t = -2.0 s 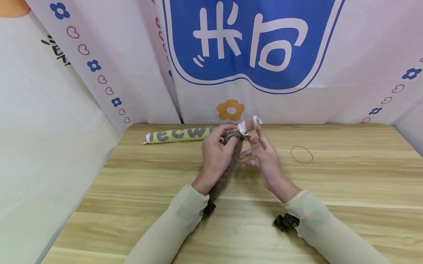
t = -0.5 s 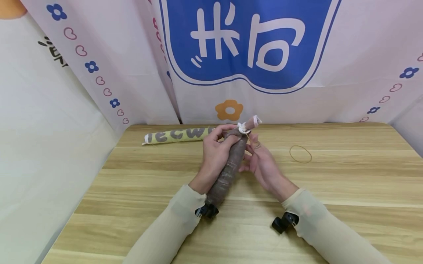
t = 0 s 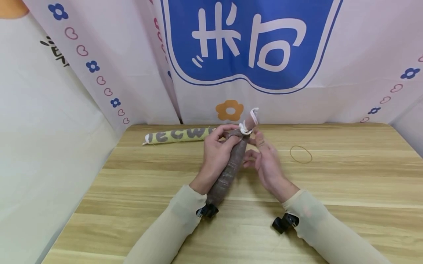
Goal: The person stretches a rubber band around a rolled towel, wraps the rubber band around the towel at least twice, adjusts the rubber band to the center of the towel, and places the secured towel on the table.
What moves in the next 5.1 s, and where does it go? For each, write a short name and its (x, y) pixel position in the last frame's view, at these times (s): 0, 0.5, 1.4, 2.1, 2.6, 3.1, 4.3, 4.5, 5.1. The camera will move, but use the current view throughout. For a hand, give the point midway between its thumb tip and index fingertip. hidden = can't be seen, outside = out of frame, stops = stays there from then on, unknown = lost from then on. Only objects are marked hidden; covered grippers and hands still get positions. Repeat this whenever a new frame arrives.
thin yellow rubber band: (256, 139) (262, 138) (248, 138) (247, 136) (253, 137) (258, 137) (253, 140) (254, 139) (246, 137)
left hand: (234, 132) (234, 132) (231, 130) (235, 131) (235, 130) (235, 131) (232, 130) (233, 130) (225, 126)
right hand: (249, 129) (259, 128) (246, 131) (242, 133) (248, 133) (255, 131) (254, 141) (252, 142) (243, 147)

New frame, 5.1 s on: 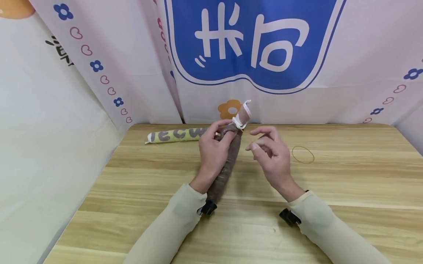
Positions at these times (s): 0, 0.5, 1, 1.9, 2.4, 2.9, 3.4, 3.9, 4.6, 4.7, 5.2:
thin yellow rubber band: (248, 136) (242, 137) (243, 141) (252, 139) (249, 143) (253, 141) (251, 148) (255, 144) (261, 135) (260, 135) (261, 139)
left hand: (228, 126) (229, 126) (230, 127) (225, 125) (226, 126) (226, 124) (226, 126) (227, 124) (236, 128) (237, 128) (240, 133)
right hand: (245, 146) (238, 147) (234, 156) (240, 137) (240, 137) (242, 129) (236, 140) (241, 134) (247, 132) stops

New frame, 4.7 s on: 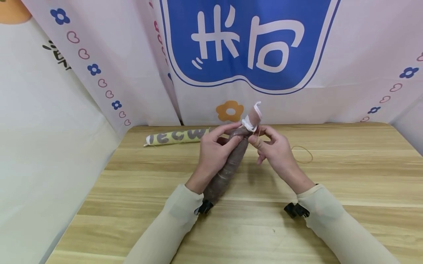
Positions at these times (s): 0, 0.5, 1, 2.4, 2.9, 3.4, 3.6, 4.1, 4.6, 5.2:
brown rolled towel with white trim: (233, 160) (232, 160) (231, 152) (223, 157) (229, 156) (233, 155) (233, 156) stops
thin yellow rubber band: (258, 136) (259, 140) (258, 139) (258, 147) (254, 153) stops
left hand: (235, 129) (238, 134) (238, 139) (241, 151) (240, 148) (245, 150) (247, 151) (247, 150) (248, 152) (243, 146)
right hand: (244, 133) (244, 134) (246, 132) (243, 142) (241, 149) (242, 153) stops

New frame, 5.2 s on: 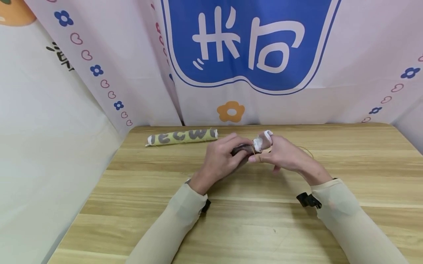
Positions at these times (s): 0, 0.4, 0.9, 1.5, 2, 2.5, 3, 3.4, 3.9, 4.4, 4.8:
thin yellow rubber band: (256, 154) (254, 153) (244, 143) (242, 137) (241, 135) (241, 132) (248, 136) (247, 136) (247, 137) stops
left hand: (244, 146) (244, 144) (232, 134) (227, 129) (227, 129) (230, 130) (235, 133) stops
right hand: (244, 153) (247, 157) (241, 148) (238, 143) (238, 141) (241, 139) (245, 138) (243, 138) (241, 140) (241, 144) (239, 145)

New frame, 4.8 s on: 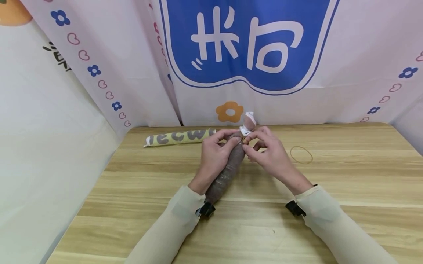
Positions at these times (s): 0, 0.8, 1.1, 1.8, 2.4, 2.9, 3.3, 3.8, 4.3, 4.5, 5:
brown rolled towel with white trim: (232, 164) (232, 164) (230, 164) (252, 175) (248, 182) (249, 184) (250, 184) (250, 184) (245, 180) (246, 178) (246, 176)
thin yellow rubber band: (245, 140) (245, 140) (244, 140) (250, 141) (244, 147) (239, 148) (239, 149) (237, 149) (233, 148) (236, 148) (239, 146)
left hand: (235, 134) (234, 135) (232, 133) (235, 136) (233, 139) (229, 138) (229, 138) (229, 137) (222, 132) (224, 133) (230, 138)
right hand: (239, 146) (239, 146) (237, 144) (241, 145) (234, 151) (233, 155) (233, 156) (233, 156) (230, 159) (231, 156) (234, 152)

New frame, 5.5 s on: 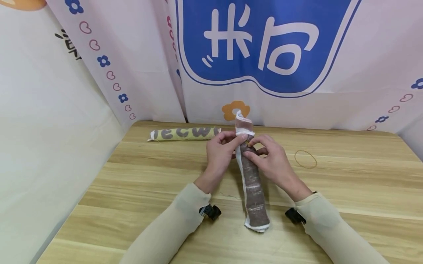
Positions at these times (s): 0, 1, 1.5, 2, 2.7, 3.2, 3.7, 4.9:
brown rolled towel with white trim: (251, 174) (249, 175) (239, 171) (242, 171) (247, 173) (252, 175) (258, 175) (252, 171)
thin yellow rubber band: (248, 144) (240, 149) (240, 147) (239, 146) (248, 142) (247, 147) stops
left hand: (237, 134) (231, 135) (226, 130) (231, 132) (236, 132) (238, 138) (238, 135) (239, 139)
right hand: (241, 149) (238, 157) (234, 159) (235, 152) (239, 149) (241, 152) stops

